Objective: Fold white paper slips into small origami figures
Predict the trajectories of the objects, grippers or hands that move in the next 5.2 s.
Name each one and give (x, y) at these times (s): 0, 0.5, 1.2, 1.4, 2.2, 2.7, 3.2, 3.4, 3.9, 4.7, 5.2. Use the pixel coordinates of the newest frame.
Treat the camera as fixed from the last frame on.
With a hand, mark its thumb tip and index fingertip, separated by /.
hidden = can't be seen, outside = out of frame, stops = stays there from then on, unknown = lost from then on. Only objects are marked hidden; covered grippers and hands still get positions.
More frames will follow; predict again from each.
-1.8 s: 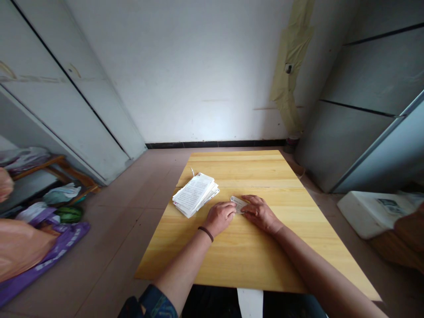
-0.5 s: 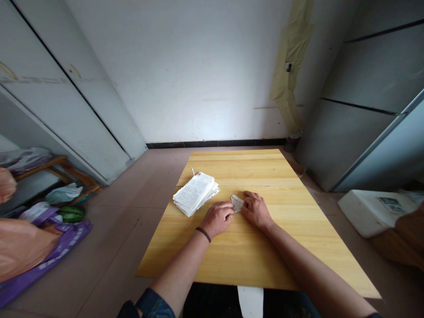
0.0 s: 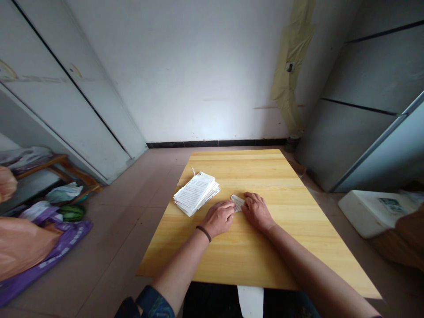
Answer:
dark bracelet: (204, 232) (203, 232) (204, 233) (204, 233) (205, 235) (205, 235) (204, 236) (200, 237) (205, 241) (212, 238) (212, 241)
left hand: (230, 214)/(235, 218) (229, 215)/(234, 218) (230, 216)/(239, 213) (230, 216)/(240, 214) (230, 216)/(239, 215) (229, 216)/(240, 214) (229, 217)/(240, 215) (227, 219)/(238, 215) (237, 225)/(241, 209) (237, 214)/(240, 217) (237, 217)/(240, 218)
right hand: (246, 204)/(242, 204) (245, 204)/(242, 204) (246, 204)/(242, 203) (245, 204)/(242, 203) (246, 208)/(241, 202) (249, 211)/(244, 206) (242, 215)/(237, 205) (242, 214)/(237, 205) (242, 215)/(237, 205) (246, 207)/(244, 197) (246, 207)/(244, 202)

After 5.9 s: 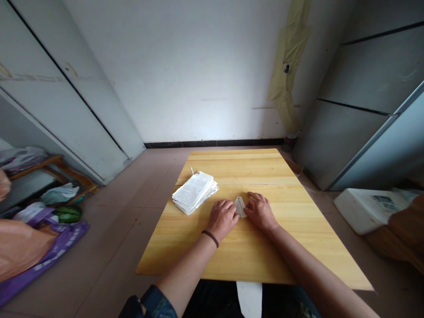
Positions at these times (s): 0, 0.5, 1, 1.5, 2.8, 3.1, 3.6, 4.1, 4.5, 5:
dark bracelet: (211, 237) (210, 239) (203, 245) (202, 245) (203, 242) (206, 238) (210, 231) (262, 193) (328, 210) (328, 210)
left hand: (237, 214)/(236, 214) (235, 214)/(237, 214) (232, 222)/(234, 208) (232, 223)/(234, 209) (234, 221)/(235, 207) (229, 212)/(233, 205) (221, 198)/(227, 194) (237, 232)/(254, 224) (240, 217)/(242, 206) (238, 220)/(236, 213)
right hand: (248, 207)/(247, 209) (239, 214)/(235, 206) (239, 213)/(235, 206) (239, 214)/(234, 206) (237, 214)/(234, 203) (237, 212)/(234, 202) (219, 238)/(217, 238) (261, 196)/(262, 199) (260, 194)/(259, 193) (244, 213)/(238, 211)

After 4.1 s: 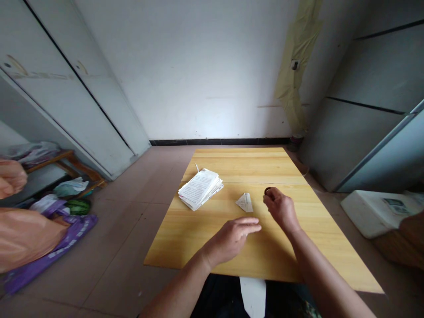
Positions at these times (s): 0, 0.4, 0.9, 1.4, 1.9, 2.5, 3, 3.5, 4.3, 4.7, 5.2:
folded white paper slip: (246, 203) (246, 204) (242, 209) (239, 210) stops
dark bracelet: (268, 192) (338, 210) stops
left hand: (243, 229)/(261, 222) (246, 215)/(248, 204) (243, 218)/(242, 211) (235, 214)/(238, 212) (235, 212)/(238, 214) (227, 211)/(230, 216) (227, 208)/(227, 213) (226, 209)/(226, 213) (231, 212)/(235, 214) (226, 215)/(227, 219) (241, 226)/(244, 213)
right hand: (268, 195)/(268, 198) (266, 193)/(266, 192) (249, 211)/(243, 209) (244, 216)/(241, 211) (242, 213)/(240, 212) (244, 208)/(243, 212) (245, 207)/(245, 210) (244, 206)/(246, 209) (247, 206)/(249, 207) stops

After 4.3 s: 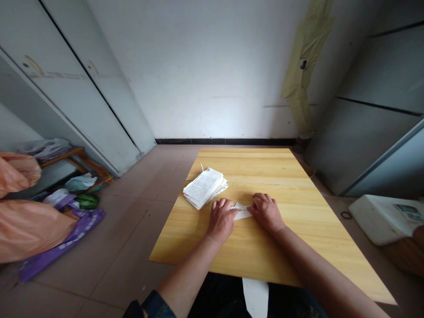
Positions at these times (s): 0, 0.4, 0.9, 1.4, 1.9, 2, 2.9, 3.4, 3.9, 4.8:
folded white paper slip: (241, 212) (240, 212) (242, 211) (240, 209) (241, 210) (242, 209) (246, 192) stops
left hand: (235, 212)/(239, 214) (230, 216)/(231, 219) (245, 226)/(249, 214) (242, 228)/(245, 216) (242, 230)/(245, 215) (242, 227)/(247, 213) (241, 191)/(248, 188) (241, 190)/(243, 187) stops
right hand: (251, 206)/(253, 208) (252, 206)/(254, 208) (252, 206)/(254, 208) (244, 216)/(238, 208) (249, 214)/(246, 207) (249, 215)/(246, 208) (251, 193)/(245, 189) stops

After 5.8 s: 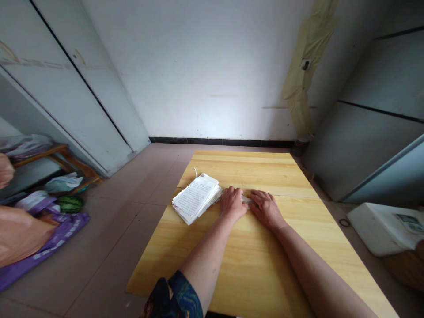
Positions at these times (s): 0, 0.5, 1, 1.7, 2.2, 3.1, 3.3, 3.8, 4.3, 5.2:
folded white paper slip: (246, 201) (248, 205) (246, 206) (244, 206) (247, 206) (246, 206) (246, 208) (244, 208) (247, 217) (247, 216)
left hand: (243, 203)/(242, 196) (243, 204)/(247, 194) (243, 207)/(250, 202) (237, 208)/(243, 204) (241, 208)/(247, 202) (240, 208)/(248, 203) (239, 206)/(244, 207) (237, 208)/(242, 208) (235, 217)/(240, 221) (234, 217)/(235, 222)
right hand: (251, 203)/(247, 196) (251, 202)/(249, 201) (249, 204)/(252, 209) (248, 204)/(252, 210) (252, 205)/(255, 209) (251, 204)/(250, 208) (249, 205)/(248, 207) (250, 208)/(250, 213) (256, 221)/(253, 220) (259, 222)/(256, 219)

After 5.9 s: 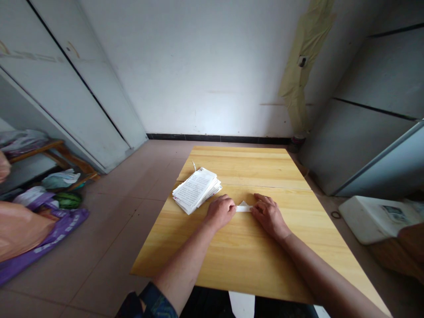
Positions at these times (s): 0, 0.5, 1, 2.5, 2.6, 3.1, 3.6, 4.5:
left hand: (233, 206)/(233, 212) (233, 207)/(231, 211) (232, 206)/(231, 211) (234, 207)/(243, 207) (239, 215)/(250, 212) (245, 231)/(250, 217) stops
right hand: (253, 208)/(253, 212) (254, 209)/(255, 213) (254, 209)/(256, 214) (255, 210)/(255, 208) (255, 210)/(255, 208) (255, 210)/(255, 208) (252, 213)/(246, 205) (250, 222)/(246, 208)

